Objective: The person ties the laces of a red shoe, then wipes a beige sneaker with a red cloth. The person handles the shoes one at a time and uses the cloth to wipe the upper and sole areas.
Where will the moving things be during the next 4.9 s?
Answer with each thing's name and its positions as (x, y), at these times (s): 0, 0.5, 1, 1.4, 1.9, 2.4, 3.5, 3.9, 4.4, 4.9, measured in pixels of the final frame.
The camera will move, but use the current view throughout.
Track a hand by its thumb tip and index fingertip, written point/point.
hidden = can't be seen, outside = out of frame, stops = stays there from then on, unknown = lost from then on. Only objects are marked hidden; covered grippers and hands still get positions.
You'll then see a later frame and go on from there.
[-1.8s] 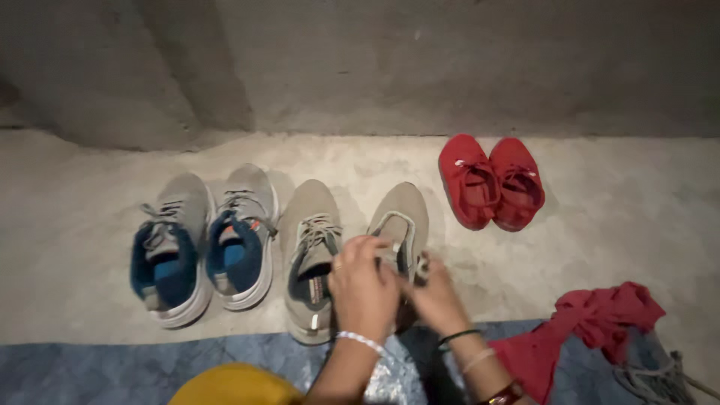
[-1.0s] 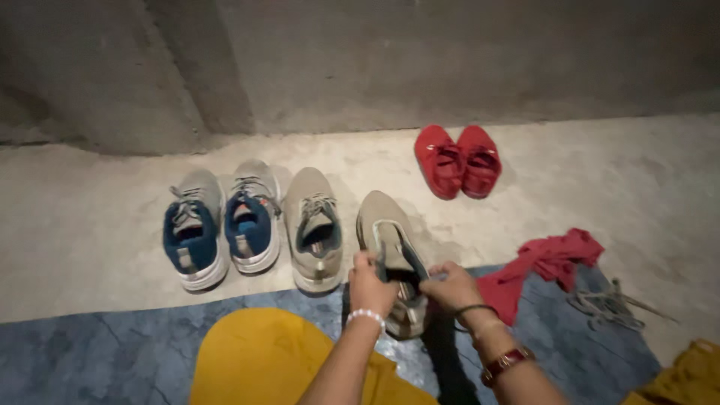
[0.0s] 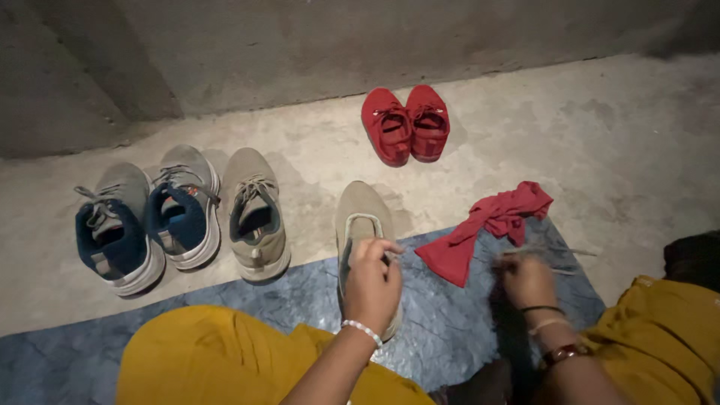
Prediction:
red cloth: (486, 220) (486, 220) (486, 220) (486, 220) (486, 220) (486, 220) (425, 228) (419, 253) (448, 252) (431, 263)
loose beige shoelace: (540, 256) (453, 287) (457, 289) (435, 259) (350, 306) (419, 211) (412, 229) (393, 268) (347, 316) (386, 266)
left hand: (396, 261)/(398, 251) (453, 281)/(449, 267) (421, 270)/(419, 276) (368, 229)/(373, 245) (299, 226)/(296, 218) (459, 285)/(445, 269) (433, 284)/(447, 267) (436, 288)/(433, 288) (394, 257)/(388, 231) (405, 262)/(405, 263)
right hand: (504, 268)/(499, 261) (478, 263)/(465, 256) (543, 241)/(537, 231) (562, 248)/(560, 240) (573, 247)/(575, 240) (470, 216)/(467, 204) (459, 262)/(446, 243) (450, 278)/(439, 255) (503, 263)/(496, 246) (512, 251)/(502, 244)

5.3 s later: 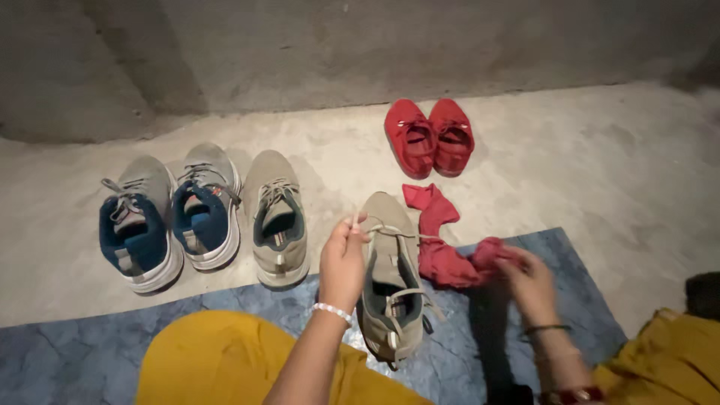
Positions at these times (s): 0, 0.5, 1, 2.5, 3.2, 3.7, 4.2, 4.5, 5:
red cloth: (452, 256) (451, 237) (492, 257) (491, 287) (490, 286) (483, 279) (485, 286) (494, 278) (509, 278)
loose beige shoelace: (399, 236) (389, 230) (476, 243) (454, 268) (446, 299) (441, 321) (464, 242) (459, 229) (469, 304)
left hand: (355, 226)/(363, 221) (342, 209)/(343, 211) (478, 284)/(467, 245) (480, 269)/(485, 256) (479, 264)/(473, 257) (473, 253)/(467, 254) (442, 229)/(435, 233) (412, 207)/(412, 214) (471, 259)/(456, 265)
right hand: (499, 258)/(498, 247) (475, 257)/(482, 252) (526, 260)/(523, 229) (494, 290)/(487, 240) (499, 296)/(479, 245) (492, 284)/(477, 244) (500, 284)/(481, 263) (522, 276)/(498, 254) (528, 273)/(511, 251)

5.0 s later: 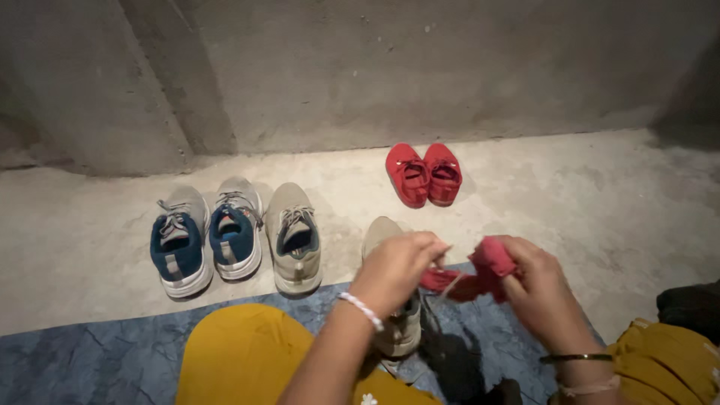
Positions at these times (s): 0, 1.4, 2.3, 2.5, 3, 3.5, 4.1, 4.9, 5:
red cloth: (481, 272) (478, 276) (475, 276) (481, 276) (486, 272) (486, 268) (497, 267) (519, 256) (507, 257)
loose beige shoelace: (448, 287) (461, 271) (454, 266) (456, 259) (457, 256) (461, 281) (472, 248) (474, 294) (467, 295)
left hand: (446, 248)/(438, 257) (448, 271)/(441, 280) (449, 265)/(446, 273) (441, 264)/(440, 272) (440, 261)/(438, 272) (463, 253)/(458, 265) (457, 243)/(459, 272) (448, 278)/(434, 244) (472, 271)/(455, 247)
right hand: (491, 263)/(479, 248) (489, 275)/(477, 260) (489, 275)/(472, 257) (495, 271)/(480, 254) (498, 271)/(484, 253) (500, 266)/(482, 244) (516, 251)/(500, 233) (536, 246)/(516, 227) (513, 249)/(498, 233)

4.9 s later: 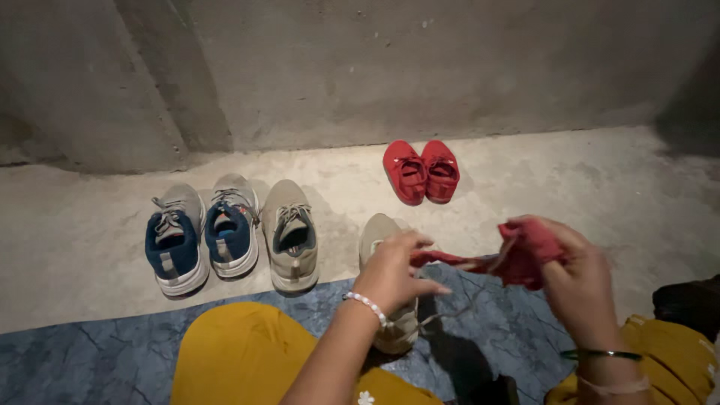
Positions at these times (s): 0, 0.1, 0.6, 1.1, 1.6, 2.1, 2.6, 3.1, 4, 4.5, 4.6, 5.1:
red cloth: (515, 256) (504, 257) (490, 265) (485, 279) (501, 272) (495, 276) (487, 278) (510, 273) (530, 275) (519, 273) (504, 275) (506, 275)
loose beige shoelace: (470, 295) (464, 296) (461, 272) (464, 268) (472, 254) (473, 257) (471, 267) (471, 293) (513, 291) (496, 284) (480, 281) (484, 267)
left hand: (445, 278)/(431, 244) (469, 271)/(452, 247) (471, 261)/(461, 269) (464, 265)/(457, 283) (451, 261)/(450, 281) (458, 271)/(455, 278) (468, 273)/(470, 279) (451, 284)/(461, 278) (463, 271)/(461, 285) (458, 266)/(449, 254) (483, 270)/(475, 265) (492, 277)/(486, 284)
right hand: (532, 246)/(512, 227) (510, 249)/(494, 233) (496, 259)/(485, 241) (497, 269)/(480, 244) (515, 261)/(501, 238) (511, 268)/(495, 245) (502, 270)/(482, 247) (518, 262)/(498, 243) (568, 243)/(556, 230) (537, 253)/(517, 238) (516, 259)/(499, 241) (512, 271)/(493, 245)

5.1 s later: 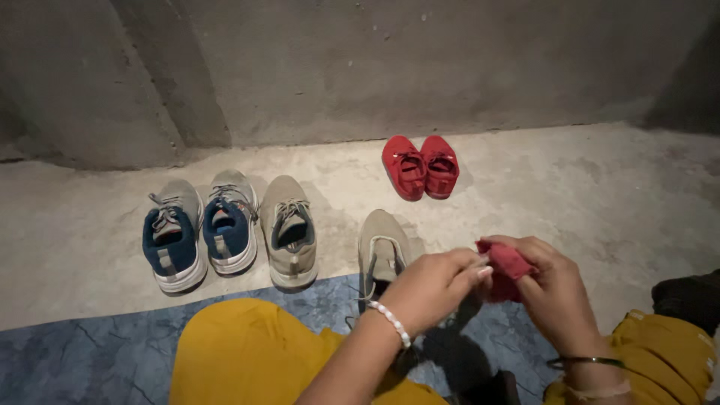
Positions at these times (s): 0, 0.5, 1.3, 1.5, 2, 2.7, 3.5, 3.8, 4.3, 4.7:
unlaced beige sneaker: (384, 270) (384, 270) (384, 270) (384, 270) (384, 270) (384, 270) (370, 276) (379, 278) (385, 279) (396, 283)
red cloth: (503, 269) (501, 271) (494, 279) (503, 275) (460, 290) (458, 280) (407, 308) (406, 254) (410, 251) (403, 282)
loose beige shoelace: (481, 261) (483, 259) (475, 256) (412, 331) (416, 320) (369, 286) (329, 296) stops
left hand: (489, 270)/(483, 277) (480, 266)/(484, 278) (467, 246)/(471, 265) (449, 250)/(444, 261) (419, 282)/(398, 292) (346, 281)/(347, 270) (399, 265)/(396, 269) (391, 277)/(395, 286) (375, 258)/(390, 271) (372, 259)/(403, 264)
right hand: (509, 264)/(490, 239) (508, 262)/(494, 243) (520, 279)/(501, 254) (543, 277)/(530, 249) (489, 284)/(493, 280) (477, 277)/(468, 265) (408, 305)/(402, 293) (410, 278)/(414, 258) (422, 278)/(414, 256) (422, 298)/(404, 291)

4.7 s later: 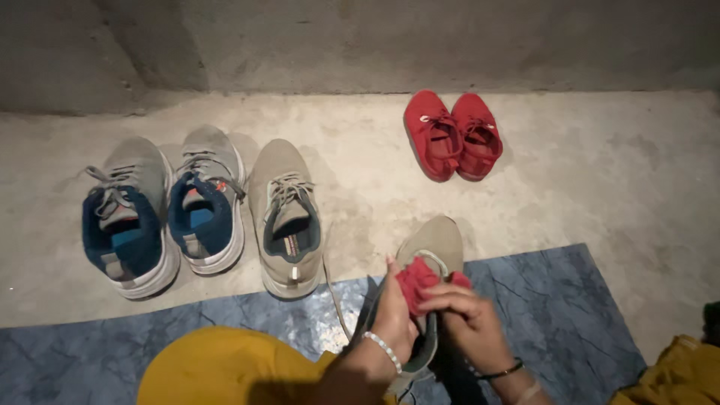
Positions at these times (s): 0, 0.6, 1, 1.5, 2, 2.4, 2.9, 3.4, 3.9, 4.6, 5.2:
unlaced beige sneaker: (422, 295) (416, 291) (422, 296) (423, 300) (411, 283) (408, 274) (390, 244) (385, 241) (389, 248) (388, 242) (407, 255)
red cloth: (425, 285) (441, 238) (425, 260) (417, 268) (457, 241) (441, 271) (396, 289) (401, 279) (428, 236) (412, 281) (454, 278)
left hand: (388, 255)/(424, 260) (410, 277)/(426, 275) (431, 288)/(444, 295) (441, 298)/(444, 303) (447, 293)/(428, 298) (404, 287)/(399, 284) (395, 253)/(380, 252) (390, 249)/(376, 248) (398, 262)/(384, 258) (394, 277)/(392, 263) (445, 311)/(426, 303)
right hand: (448, 307)/(427, 297) (461, 260)/(449, 243) (453, 274)/(427, 255) (439, 274)/(414, 260) (480, 250)/(465, 237) (433, 304)/(433, 281) (409, 310)/(398, 293) (412, 296)/(405, 285) (437, 260)/(437, 238) (405, 299)/(409, 273) (457, 293)/(460, 272)

